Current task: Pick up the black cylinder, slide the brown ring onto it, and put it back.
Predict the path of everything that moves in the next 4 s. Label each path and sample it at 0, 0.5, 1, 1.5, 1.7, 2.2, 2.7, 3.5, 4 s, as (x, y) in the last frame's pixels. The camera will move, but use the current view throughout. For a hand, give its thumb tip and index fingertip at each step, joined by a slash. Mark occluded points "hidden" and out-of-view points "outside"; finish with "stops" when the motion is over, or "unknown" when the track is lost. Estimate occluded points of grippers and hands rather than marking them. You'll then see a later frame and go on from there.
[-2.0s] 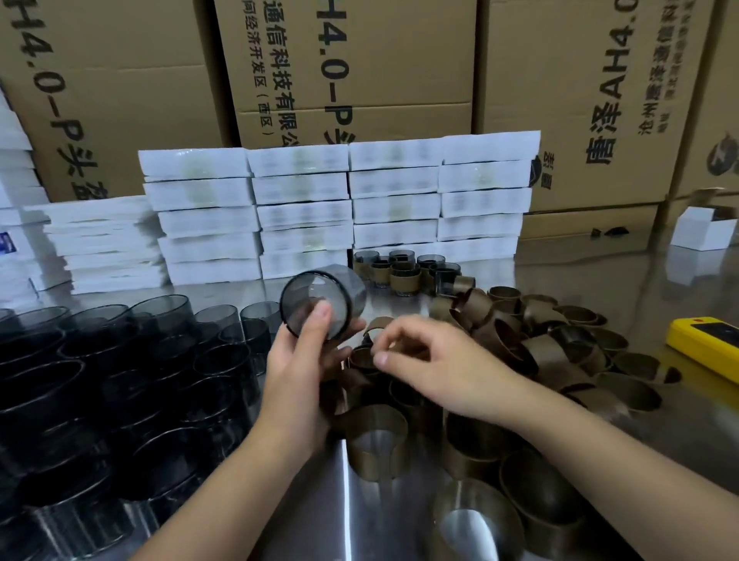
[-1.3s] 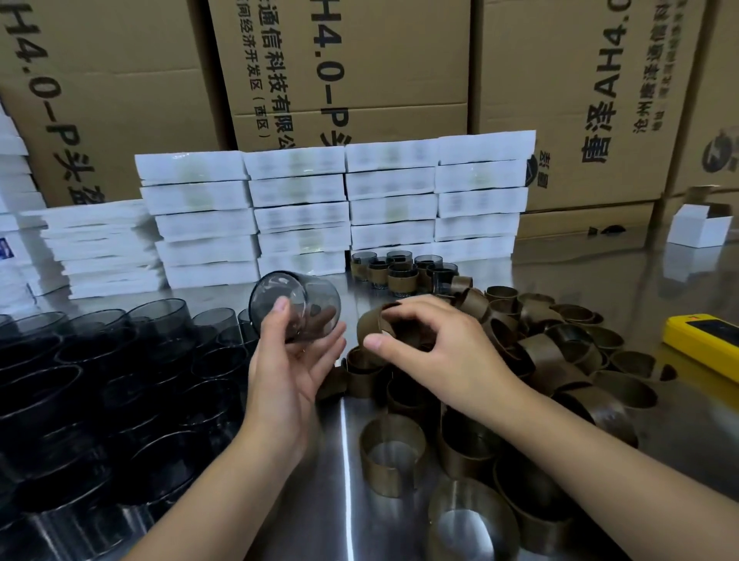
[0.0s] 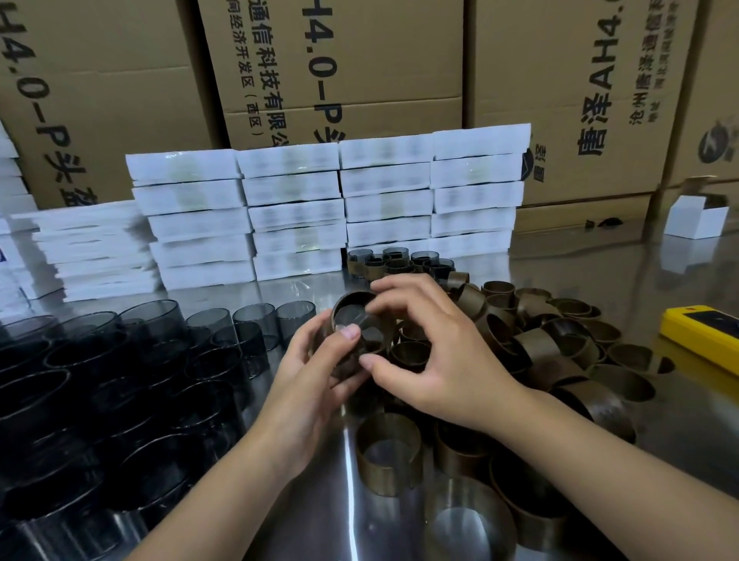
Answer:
smoky black glass cylinder: (350, 335) (344, 326) (352, 327) (362, 328) (366, 328) (370, 328) (364, 357) (359, 358) (378, 288)
brown ring sleeve: (365, 323) (353, 323) (353, 323) (362, 326) (366, 326) (370, 331) (369, 360) (366, 360) (378, 284)
left hand: (351, 329)/(343, 309) (351, 348)/(338, 307) (350, 329)/(357, 309) (343, 323)/(376, 316) (346, 337)/(381, 323) (324, 312)/(383, 316) (324, 316)/(387, 341) (322, 317)/(368, 337) (322, 318)/(344, 316)
right hand: (361, 355)/(363, 315) (378, 323)/(381, 297) (382, 292)/(376, 302) (393, 295)/(359, 319) (389, 300)/(358, 316) (394, 284)/(362, 318) (375, 304)/(359, 350) (376, 307)/(353, 338) (378, 281)/(380, 251)

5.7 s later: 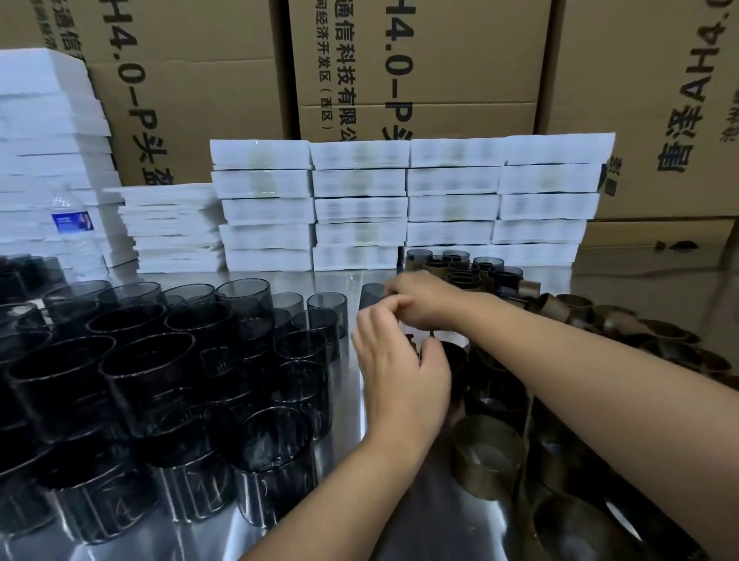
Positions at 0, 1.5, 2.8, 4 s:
smoky black glass cylinder: (374, 301) (406, 320) (460, 351) (446, 339)
brown ring sleeve: (487, 456) (480, 461) (488, 340) (458, 332)
left hand: (424, 340)/(417, 308) (412, 302)/(429, 311) (466, 314)/(483, 318) (450, 323)/(449, 309)
right hand: (387, 303)/(391, 307) (455, 423)/(457, 444) (470, 371)/(475, 306) (479, 328)/(479, 313)

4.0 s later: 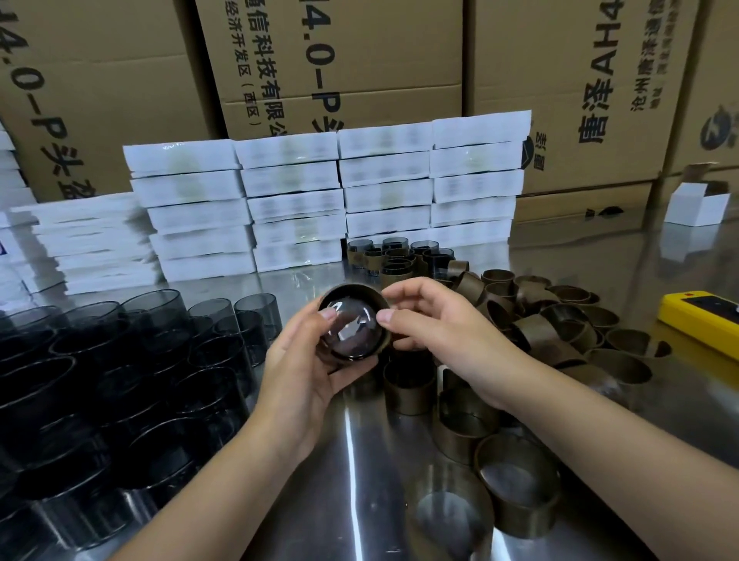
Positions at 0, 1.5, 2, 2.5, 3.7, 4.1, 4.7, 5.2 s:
smoky black glass cylinder: (351, 329) (378, 317) (381, 315) (398, 261) (376, 296) (385, 288) stops
brown ring sleeve: (356, 320) (378, 324) (381, 323) (406, 257) (376, 303) (384, 295) stops
smoky black glass cylinder: (159, 468) (159, 468) (159, 468) (159, 468) (159, 468) (163, 478) (321, 261) (372, 309)
left hand: (342, 313)/(351, 299) (354, 324)/(388, 311) (356, 321)/(383, 305) (328, 307)/(328, 294) (343, 350)/(356, 321) unknown
right hand: (373, 314)/(375, 299) (398, 271)/(374, 309) (398, 274)/(381, 304) (413, 247)/(417, 227) (348, 275)/(340, 262) (163, 468)/(151, 455) (345, 259)/(335, 271) (390, 292)/(389, 309)

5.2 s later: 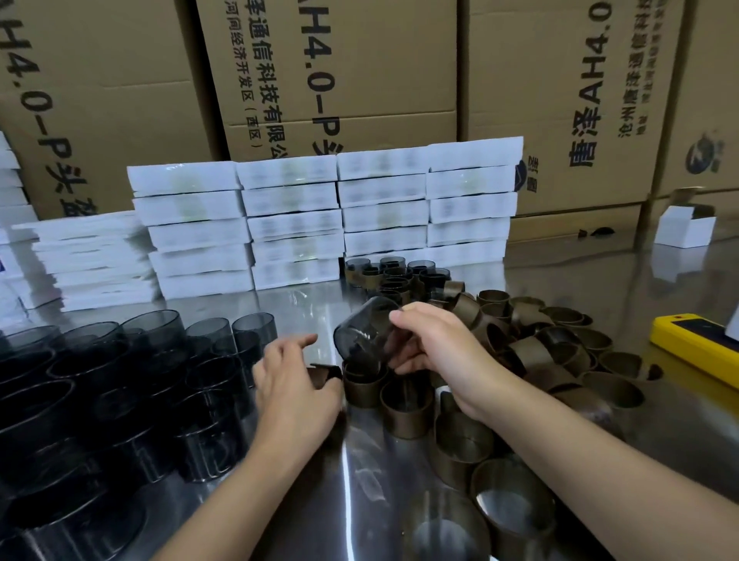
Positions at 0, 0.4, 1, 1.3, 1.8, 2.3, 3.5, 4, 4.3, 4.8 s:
smoky black glass cylinder: (369, 332) (364, 343) (292, 325) (300, 335) (293, 328) (322, 349) (345, 352) (333, 342) (332, 338) (339, 341)
brown ring sleeve: (324, 383) (323, 393) (323, 393) (321, 397) (358, 352) (382, 302) (358, 336) (343, 330) (349, 337) (349, 339)
left hand: (328, 377)/(313, 329) (394, 386)/(351, 298) (319, 323)/(268, 312) (307, 320)/(284, 327) (286, 315)/(289, 317) (342, 340)/(306, 301) (351, 345)/(355, 326) (342, 344)/(334, 319) (349, 356)/(330, 313) (350, 364)/(336, 311)
right hand: (388, 315)/(386, 332) (381, 315)/(378, 334) (350, 360)/(352, 364) (340, 405)/(331, 406) (362, 357)/(365, 340) (391, 300)/(405, 318) (347, 364)/(389, 361) (350, 342)/(364, 297) (359, 335)/(362, 306) (370, 322)/(374, 323)

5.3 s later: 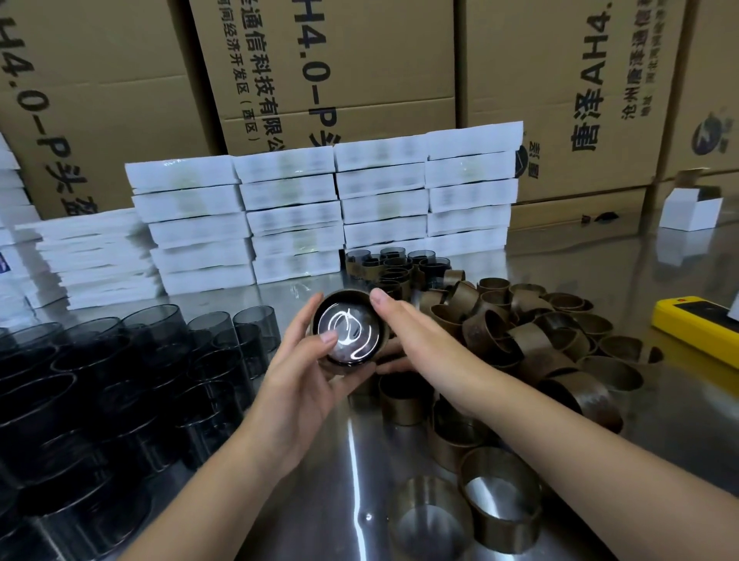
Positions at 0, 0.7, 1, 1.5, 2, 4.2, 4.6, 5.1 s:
smoky black glass cylinder: (349, 332) (361, 353) (358, 353) (352, 355) (351, 357) hidden hidden (344, 302)
brown ring sleeve: (350, 327) (363, 348) (361, 350) (356, 354) (352, 355) hidden hidden hidden
smoky black glass cylinder: (208, 426) (208, 426) (208, 426) (208, 426) (208, 426) (290, 313) (332, 321) (308, 318)
left hand: (344, 344)/(340, 300) (339, 320)/(384, 327) (324, 312)/(378, 330) (310, 321)/(366, 323) (314, 309)/(353, 310) (357, 361)/(355, 339) (370, 348)/(331, 311) (336, 328)/(311, 324)
right hand: (365, 293)/(353, 313) (372, 302)/(366, 332) (362, 301)/(361, 335) (357, 303)/(334, 321) (361, 314)/(338, 310) (316, 318)/(311, 320) (356, 318)/(353, 313) (349, 481)/(392, 503)

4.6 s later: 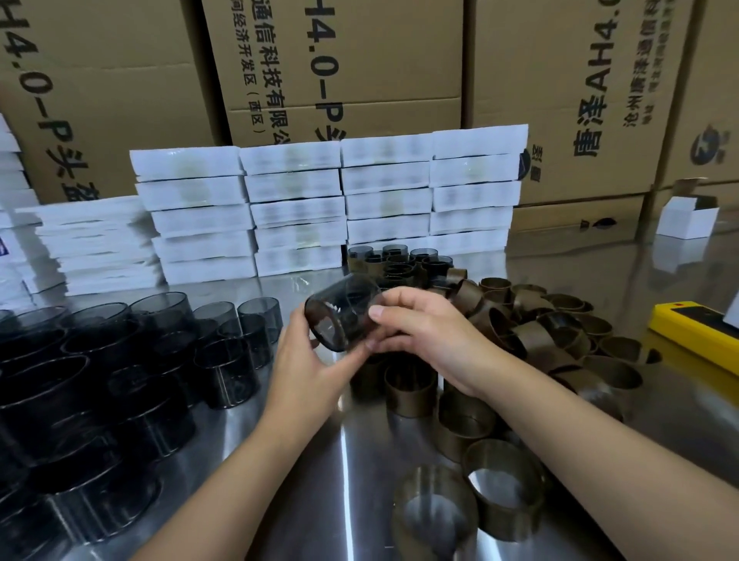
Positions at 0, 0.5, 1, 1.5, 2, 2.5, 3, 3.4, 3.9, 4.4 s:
smoky black glass cylinder: (343, 312) (318, 310) (319, 319) (343, 328) (355, 328) (351, 328) (347, 324) (349, 323) (360, 334) (354, 343)
brown ring sleeve: (434, 511) (435, 510) (385, 336) (395, 284) (369, 306) (352, 318) (348, 322) (342, 322) (353, 326) (350, 342)
left hand: (378, 341)/(340, 304) (344, 320)/(319, 316) (351, 333)/(313, 302) (369, 357)/(346, 307) (346, 365)/(357, 305) (355, 334)/(360, 314) (356, 342)/(339, 293) (354, 343)/(346, 297) (339, 312)/(371, 316) (316, 298)/(375, 322)
right hand: (366, 311)/(363, 306) (362, 466)/(400, 490) (348, 347)/(351, 337) (372, 304)/(408, 265) (355, 338)/(372, 257) (353, 346)/(347, 275) (370, 315)/(357, 286) (376, 315)/(358, 295) (372, 287)/(357, 321) (366, 294)/(358, 330)

